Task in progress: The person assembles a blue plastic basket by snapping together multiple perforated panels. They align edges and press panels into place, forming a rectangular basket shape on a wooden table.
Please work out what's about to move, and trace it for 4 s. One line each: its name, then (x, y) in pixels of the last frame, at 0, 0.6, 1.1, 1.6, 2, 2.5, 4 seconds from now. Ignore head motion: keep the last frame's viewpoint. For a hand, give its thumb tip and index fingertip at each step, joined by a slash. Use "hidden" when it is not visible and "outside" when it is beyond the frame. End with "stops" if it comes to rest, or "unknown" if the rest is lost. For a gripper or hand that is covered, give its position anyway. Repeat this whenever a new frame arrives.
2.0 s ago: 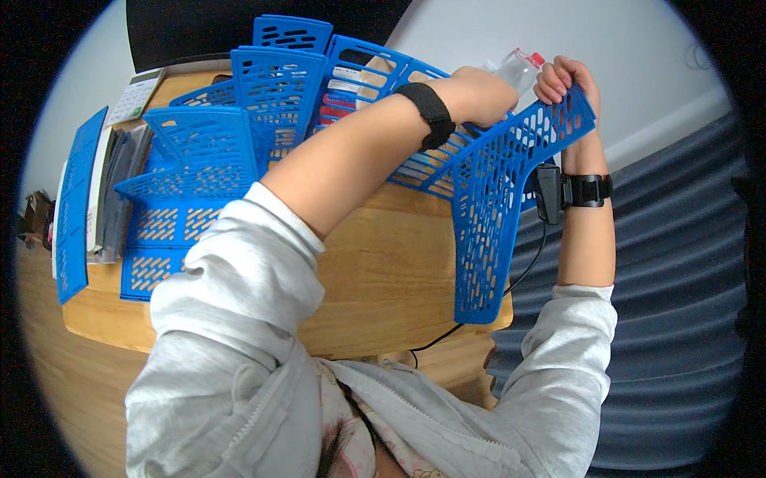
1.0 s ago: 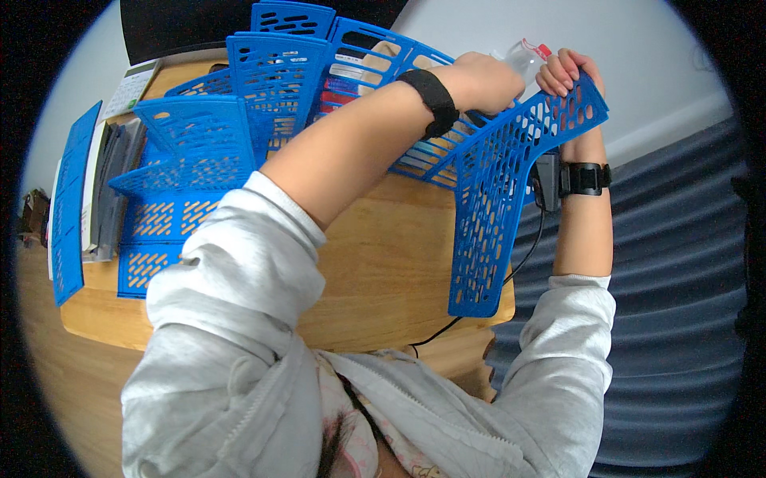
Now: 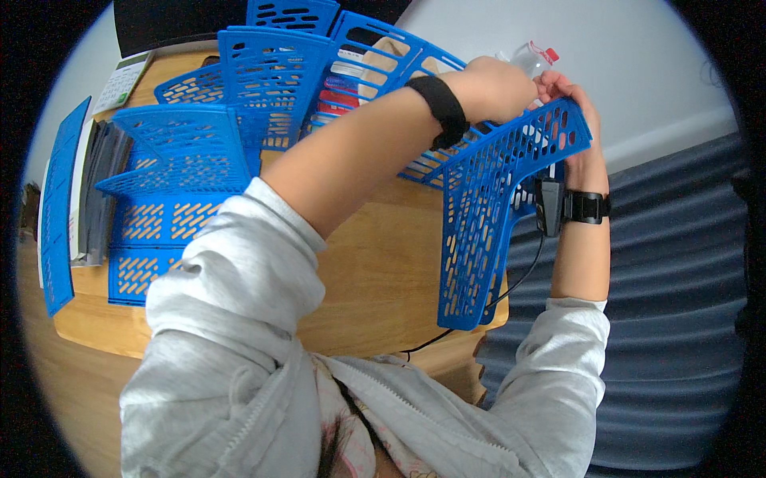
blue L-shaped perforated divider panel: (481, 191) (492, 185) (487, 186) (491, 183) (492, 179) (492, 181) (462, 188)
left hand: (514, 117)/(509, 102) (516, 115)/(511, 106) (515, 110)/(510, 101) (512, 101)/(513, 98) (507, 100)/(507, 98) (510, 99)/(508, 97) (505, 95)/(506, 93)
right hand: (562, 78)/(542, 76) (554, 109)/(558, 115) (551, 107)/(550, 111) (548, 111)/(548, 110) (547, 112)/(548, 112) (550, 108)/(550, 109) (515, 129)/(517, 124)

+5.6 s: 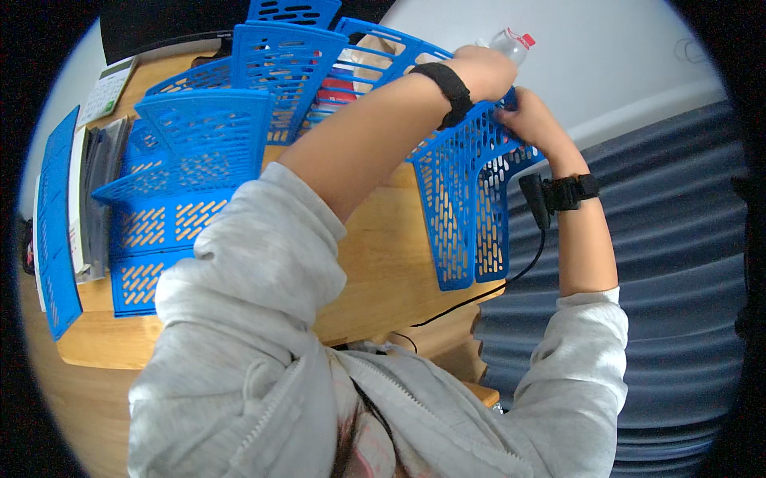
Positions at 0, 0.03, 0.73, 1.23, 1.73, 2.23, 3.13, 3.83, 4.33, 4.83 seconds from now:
blue L-shaped perforated divider panel: (197, 158) (197, 158) (197, 158) (197, 158) (197, 158) (197, 158) (198, 175) (363, 168) (483, 195) (454, 237)
blue slotted back panel with end wall: (395, 57) (395, 55) (395, 55) (403, 60) (411, 67) (446, 89) stops
blue perforated base panel: (168, 227) (168, 227) (168, 227) (168, 227) (168, 227) (168, 227) (184, 224) (183, 210) (186, 215) (168, 213)
left hand: (487, 82)/(489, 79) (487, 82)/(489, 79) (488, 82)/(487, 77) (486, 85)/(482, 79) (486, 99)/(509, 73) (439, 148)/(491, 97) (169, 259)/(152, 226) (176, 263)/(153, 226) (174, 261)/(153, 215) (407, 159)/(425, 110)
right hand: (496, 110)/(504, 103) (497, 112)/(504, 104) (493, 113)/(497, 100) (501, 111)/(503, 114) (512, 188)/(511, 178) (490, 220)/(493, 200) (247, 150)/(244, 126) (419, 149)/(412, 144) (577, 192)/(578, 174) (584, 160)/(542, 164)

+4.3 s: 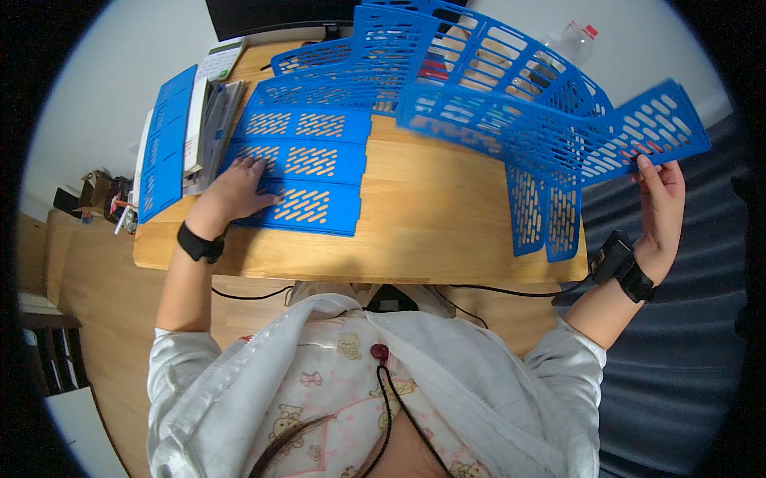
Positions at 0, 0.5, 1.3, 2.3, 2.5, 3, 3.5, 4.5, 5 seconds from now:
blue L-shaped perforated divider panel: (551, 143) (521, 162) (552, 123) (592, 87) (592, 85) (589, 84) (577, 81) (577, 91) (565, 92)
blue slotted back panel with end wall: (517, 72) (517, 72) (517, 72) (509, 91) (510, 91) (508, 91) (505, 92) (498, 92) (496, 94)
blue perforated base panel: (293, 161) (275, 147) stops
left hand: (275, 196)/(262, 157) (483, 107)/(495, 73) (538, 90)/(537, 92) (522, 41)/(521, 40) (523, 41)/(522, 39) (526, 43)/(526, 42) (521, 41)/(523, 41) (510, 48)/(513, 48) (517, 50)/(516, 52)
right hand: (639, 153)/(639, 138) (634, 112)/(598, 116) (555, 129)/(550, 107) (616, 64)/(612, 60) (616, 59)/(613, 54) (608, 45)/(600, 42) (582, 45)/(575, 44) (587, 74)/(579, 70) (582, 80)/(575, 76)

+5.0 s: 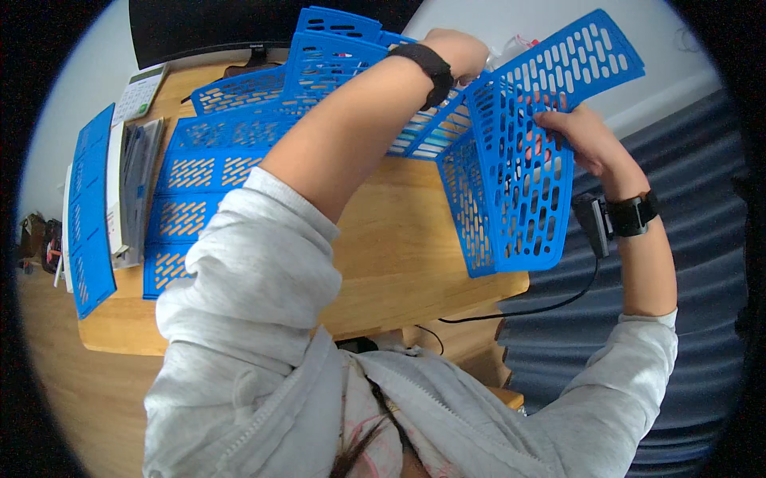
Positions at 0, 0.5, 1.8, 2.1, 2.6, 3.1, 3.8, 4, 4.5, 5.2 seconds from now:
blue L-shaped perforated divider panel: (521, 137) (533, 128) (495, 135) (499, 141) (473, 152) (478, 160) (473, 160) (471, 159) (462, 167) (454, 172)
blue slotted back panel with end wall: (437, 125) (440, 125) (418, 132) (422, 131) (410, 136) (411, 141) stops
left hand: (461, 74)/(460, 76) (465, 83)/(456, 78) (474, 80)/(460, 78) (479, 82)/(468, 82) (480, 81)/(465, 83) (484, 88)/(462, 91) (486, 89)/(465, 95) (483, 87)/(469, 90) (476, 87)/(469, 89) (481, 86)/(477, 87)
right hand: (535, 115)/(526, 108) (650, 59)/(591, 24) (564, 15)/(549, 47) (563, 21)/(555, 53) (537, 35)/(527, 66) (539, 28)/(546, 54) (533, 37)/(541, 62) (536, 35)/(543, 61) (525, 46)/(512, 56) (507, 56)/(483, 50)

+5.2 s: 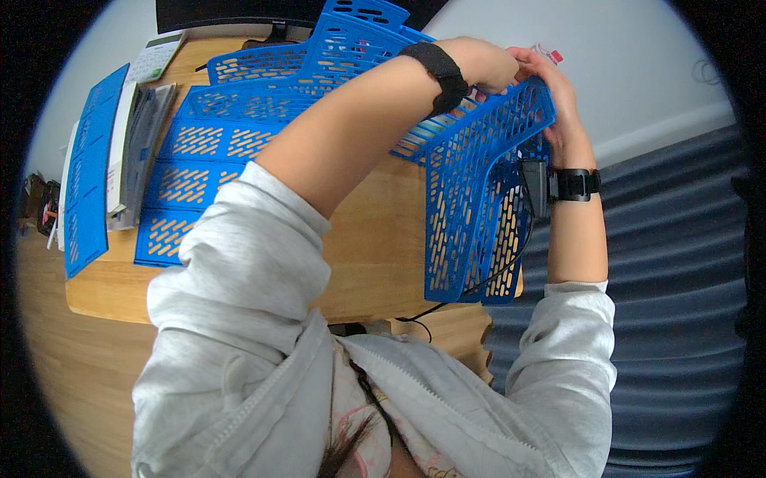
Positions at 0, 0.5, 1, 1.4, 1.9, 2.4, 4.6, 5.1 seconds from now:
blue L-shaped perforated divider panel: (462, 167) (460, 171) (458, 167) (454, 171) (457, 173) (456, 171) (435, 166) (435, 166)
blue slotted back panel with end wall: (426, 134) (431, 132) (433, 133) (431, 133) (437, 141) (434, 144) (442, 107) (442, 107)
right hand: (528, 60)/(505, 51) (521, 66)/(502, 61) (509, 63)/(496, 77) (504, 63)/(492, 70) (495, 68)/(489, 69) (507, 59)/(496, 68) unknown

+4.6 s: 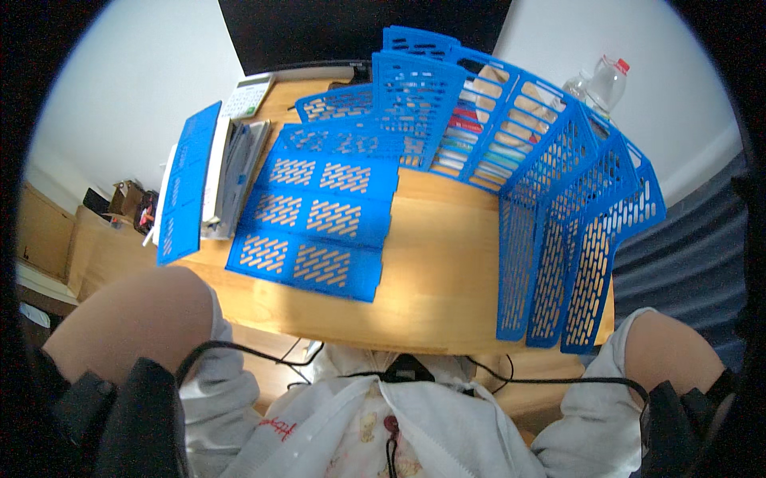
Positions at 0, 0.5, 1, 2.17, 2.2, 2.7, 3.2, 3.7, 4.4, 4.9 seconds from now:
blue L-shaped perforated divider panel: (559, 215) (559, 215) (559, 215) (574, 213) (573, 213) (537, 262) stops
blue L-shaped perforated divider panel: (401, 125) (401, 125) (401, 125) (395, 135) (395, 135) (398, 132) (401, 130) (395, 129) (402, 136) (413, 141)
blue slotted back panel with end wall: (527, 137) (527, 137) (527, 137) (537, 145) (538, 146) (469, 172) stops
blue perforated base panel: (309, 213) (309, 213) (309, 213) (309, 213) (309, 213) (325, 217) stops

